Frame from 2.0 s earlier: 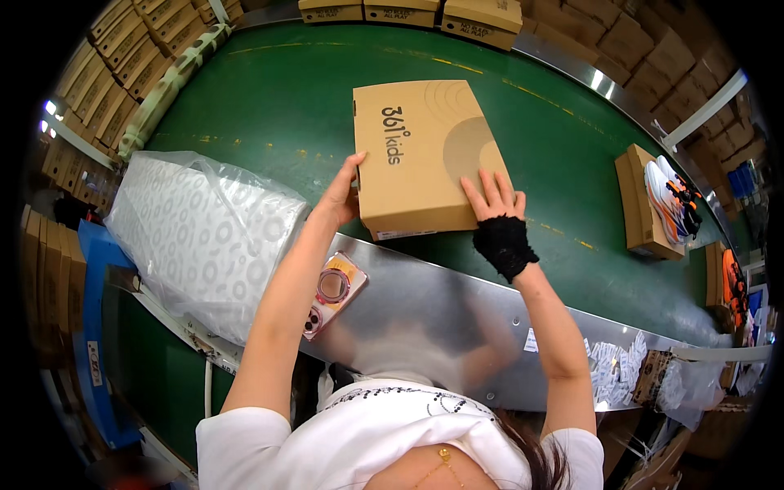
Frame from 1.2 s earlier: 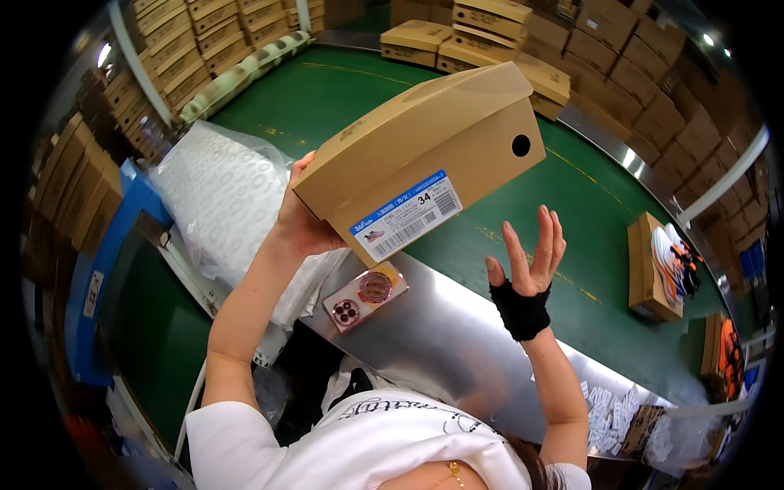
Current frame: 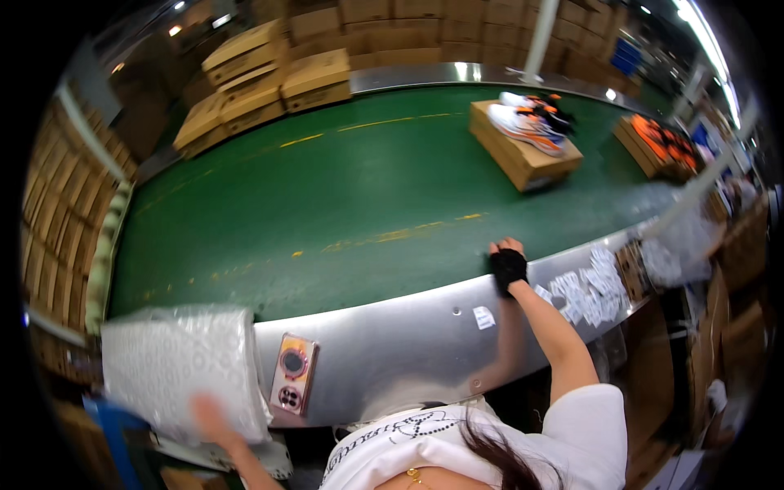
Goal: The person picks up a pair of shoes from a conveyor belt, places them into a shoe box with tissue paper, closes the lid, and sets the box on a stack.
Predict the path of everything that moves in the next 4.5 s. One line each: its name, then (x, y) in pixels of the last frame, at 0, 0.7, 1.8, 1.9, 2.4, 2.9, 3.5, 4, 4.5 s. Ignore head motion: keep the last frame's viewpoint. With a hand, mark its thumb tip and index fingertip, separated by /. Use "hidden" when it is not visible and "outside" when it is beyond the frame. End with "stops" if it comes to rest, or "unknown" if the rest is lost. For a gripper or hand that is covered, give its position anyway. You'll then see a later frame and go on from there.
left hand: (207, 403)/(195, 394) (367, 283)/(340, 268) (362, 282)/(338, 268) stops

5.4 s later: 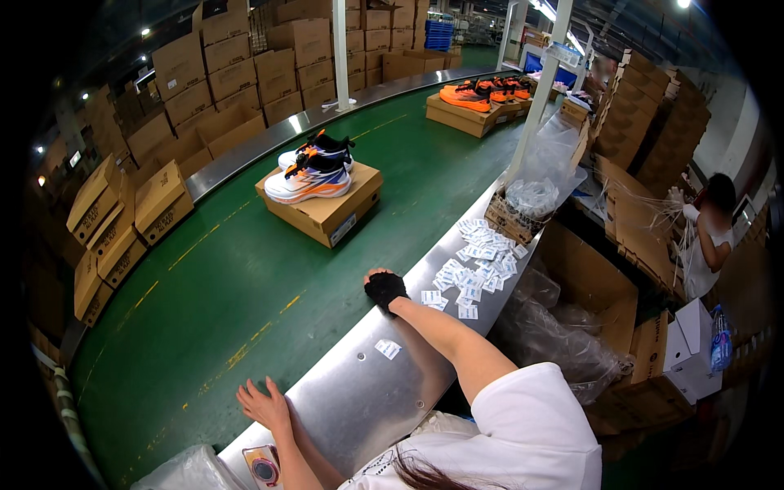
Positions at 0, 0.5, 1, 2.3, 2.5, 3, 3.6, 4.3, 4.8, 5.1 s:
brown 361° kids shoe box: (320, 205) (320, 205) (272, 255) (269, 281) (269, 281) (268, 277) (269, 311) (250, 317) (223, 301) (223, 307)
white, orange and blue sneaker with tag: (309, 183) (309, 183) (309, 183) (285, 439) (317, 446) (344, 439) stops
white, orange and blue sneaker: (315, 154) (315, 154) (315, 154) (259, 390) (296, 401) (325, 398) stops
left hand: (267, 382)/(247, 383) (271, 382)/(250, 382) (275, 380)/(252, 381) (244, 390)/(244, 382) (287, 399)/(275, 384) (294, 380)/(262, 366) (245, 408)/(235, 402) outside outside outside
right hand: (367, 277)/(372, 279) (346, 250)/(361, 250) (299, 286)/(302, 288) (306, 415)/(298, 376) (368, 427)/(353, 404) (311, 309)/(299, 273) (397, 353)/(390, 346) (267, 336)/(279, 316) (212, 283)/(234, 263) (219, 299)/(234, 275)

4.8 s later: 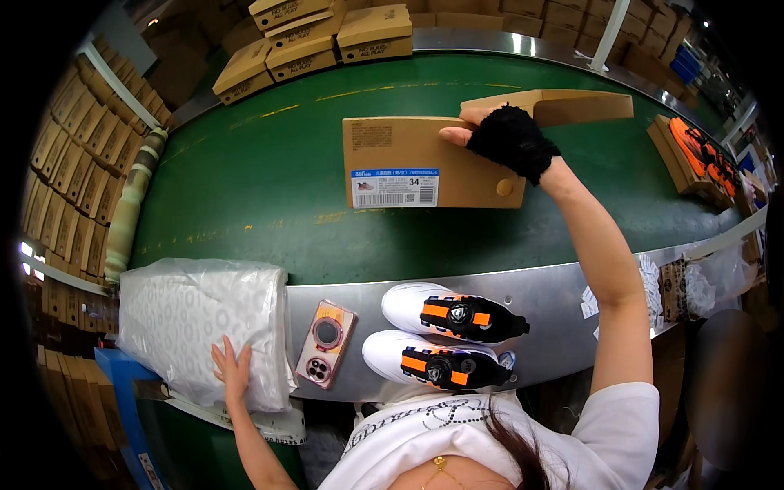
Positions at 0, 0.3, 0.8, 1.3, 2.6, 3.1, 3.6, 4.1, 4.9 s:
brown 361° kids shoe box: (441, 159) (439, 166) (460, 197) (422, 186) (422, 186) (422, 186) (422, 186) (422, 186) (412, 175)
white, orange and blue sneaker with tag: (437, 363) (437, 363) (437, 363) (437, 363) (430, 167) (396, 247) hidden hidden hidden
white, orange and blue sneaker: (452, 314) (452, 314) (452, 314) (452, 314) (452, 314) (452, 314) (452, 314) (424, 263) (405, 175)
sheet of white tissue paper: (206, 328) (206, 328) (227, 335) (386, 177) (463, 175) (472, 162) (459, 175) (447, 174) (447, 147)
left hand: (248, 349)/(224, 338) (244, 347)/(227, 338) (161, 291)/(173, 290) (483, 175)/(461, 128) (293, 207)/(285, 216) (401, 178)/(405, 177) (416, 236)/(403, 205) (410, 305)/(391, 258) (362, 189)/(368, 189)
right hand: (446, 135)/(474, 134) (440, 154)/(466, 143) (457, 275)/(451, 254) (545, 153)/(547, 146) (462, 228)/(476, 229) (419, 256)/(421, 231) (520, 293)/(523, 280) (497, 289)/(480, 272) (473, 207)/(486, 182)

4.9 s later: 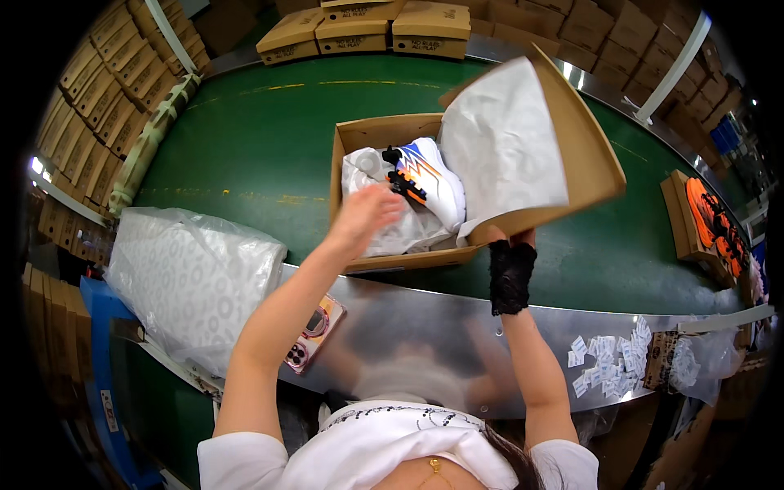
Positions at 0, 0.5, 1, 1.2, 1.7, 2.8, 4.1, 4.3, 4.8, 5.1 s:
brown 361° kids shoe box: (435, 186) (389, 195) (358, 193) (268, 208) (147, 395) (123, 418) hidden hidden hidden hidden
left hand: (381, 186)/(387, 186) (348, 209)/(347, 214) (286, 179)/(324, 186) (194, 226)/(231, 216) (154, 417)/(166, 404) (414, 256)/(389, 235) (286, 363)/(279, 361) (279, 384)/(280, 380) (431, 488)/(407, 454) (275, 392)/(273, 395)
right hand: (488, 231)/(507, 209) (456, 243)/(435, 220) (478, 181)/(459, 131) (509, 220)/(512, 183) (568, 273)/(576, 269) (575, 281)/(577, 284) (462, 407)/(476, 411) (527, 425)/(532, 442) (314, 439)/(330, 435) (524, 424)/(524, 437)

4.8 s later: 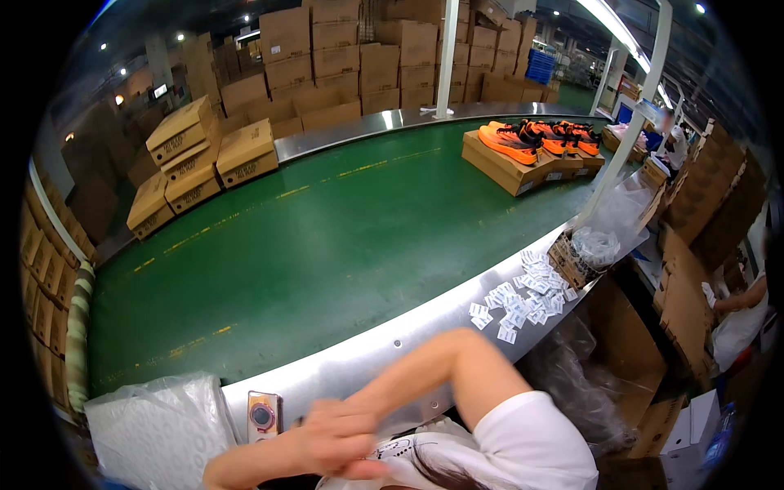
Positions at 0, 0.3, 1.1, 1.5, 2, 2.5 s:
left hand: (389, 466)/(353, 450) (274, 488)/outside (316, 428)/(337, 438) (342, 429)/(356, 424) outside outside
right hand: (280, 469)/(290, 462) (476, 393)/(485, 402) (332, 475)/(350, 470) outside outside outside

